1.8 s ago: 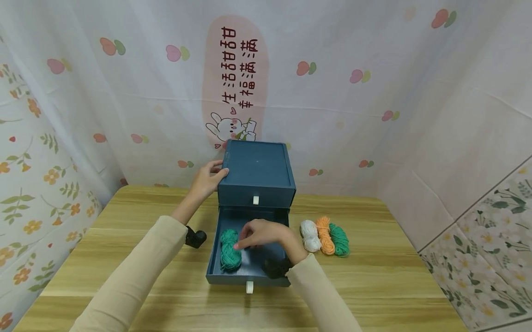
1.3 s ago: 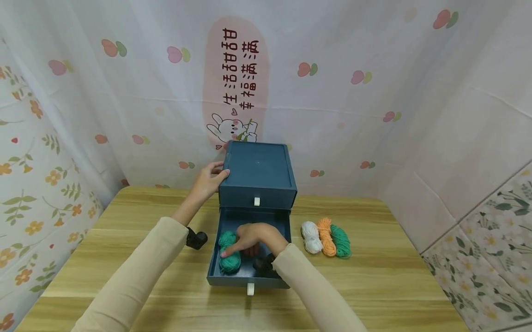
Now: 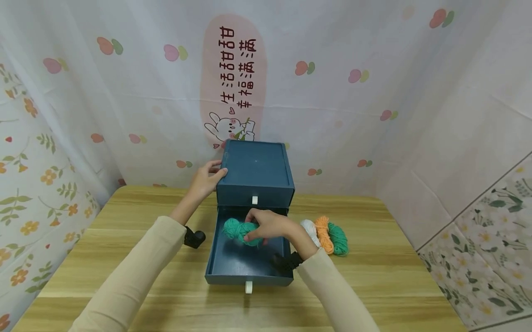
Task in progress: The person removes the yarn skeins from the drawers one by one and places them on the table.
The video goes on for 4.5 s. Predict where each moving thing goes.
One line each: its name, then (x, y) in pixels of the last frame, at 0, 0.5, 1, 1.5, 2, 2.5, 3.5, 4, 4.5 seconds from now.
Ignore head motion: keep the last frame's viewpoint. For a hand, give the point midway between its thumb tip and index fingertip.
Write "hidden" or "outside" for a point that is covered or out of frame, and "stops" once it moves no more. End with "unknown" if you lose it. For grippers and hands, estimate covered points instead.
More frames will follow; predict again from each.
teal yarn skein: (242, 232) (268, 223) (306, 216) (339, 217) (355, 228) (351, 239) stops
right hand: (247, 233) (275, 224) (312, 219) (347, 221) (362, 235) (360, 244) (334, 243) (285, 294) (257, 308)

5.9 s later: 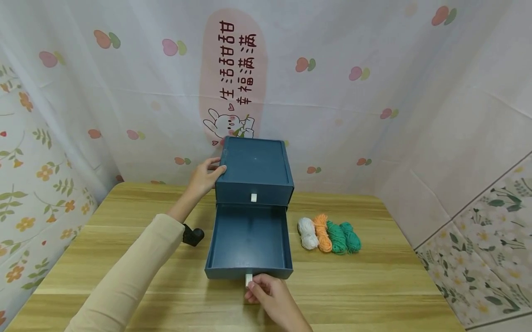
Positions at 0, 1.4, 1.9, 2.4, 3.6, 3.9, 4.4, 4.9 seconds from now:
blue drawer with white tab: (249, 245) (251, 226) (251, 219) (251, 216) stops
right hand: (249, 288) (252, 244) (253, 231) (252, 226) (257, 228) (254, 235) (248, 236) (248, 239)

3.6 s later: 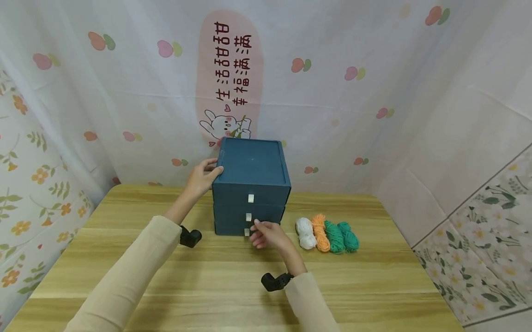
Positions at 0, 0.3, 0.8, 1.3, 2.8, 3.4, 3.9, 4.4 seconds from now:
blue drawer with white tab: (247, 229) (247, 229) (247, 228) (247, 230) (246, 243) (246, 246) (246, 258) (246, 265)
right hand: (255, 228) (252, 236) (245, 236) (246, 239) (245, 272) (246, 277) (244, 300) (243, 314)

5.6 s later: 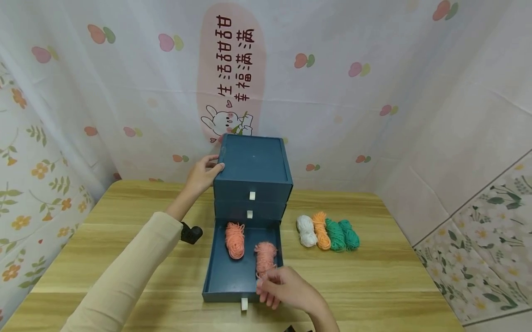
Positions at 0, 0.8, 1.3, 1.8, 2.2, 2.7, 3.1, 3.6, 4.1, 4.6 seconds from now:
coral yarn skein: (235, 241) (233, 241) (232, 243) (232, 245) (238, 243) (280, 236) (329, 223) (364, 223) (364, 236) (362, 235)
right hand: (260, 290) (239, 242) (235, 248) (237, 249) (244, 247) (286, 241) (334, 221) (372, 221) (372, 234) (369, 232)

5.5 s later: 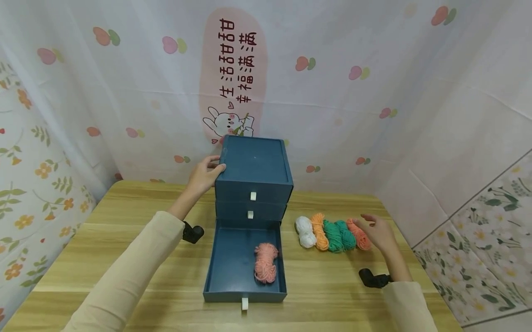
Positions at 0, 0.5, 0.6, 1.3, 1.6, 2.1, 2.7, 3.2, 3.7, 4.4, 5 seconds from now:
light pink yarn skein: (265, 263) (265, 263) (265, 263) (265, 263) (264, 263) (262, 264) (261, 258) (274, 244) (302, 233) (356, 223) (383, 227)
right hand: (361, 217) (308, 220) (294, 226) (263, 249) (262, 253) (262, 259) (262, 247) (279, 233) (313, 225) (370, 224) (394, 232)

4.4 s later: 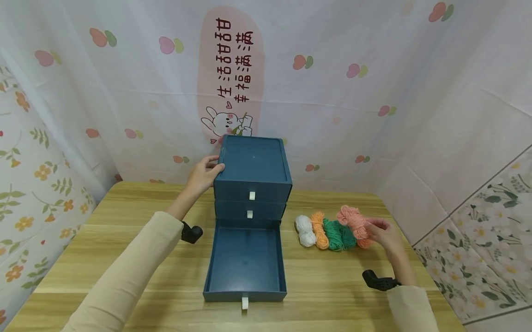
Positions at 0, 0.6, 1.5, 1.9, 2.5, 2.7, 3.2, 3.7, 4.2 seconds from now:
light pink yarn skein: (354, 222) (382, 226) (374, 233) stops
right hand: (369, 223) (394, 230) (391, 241) unknown

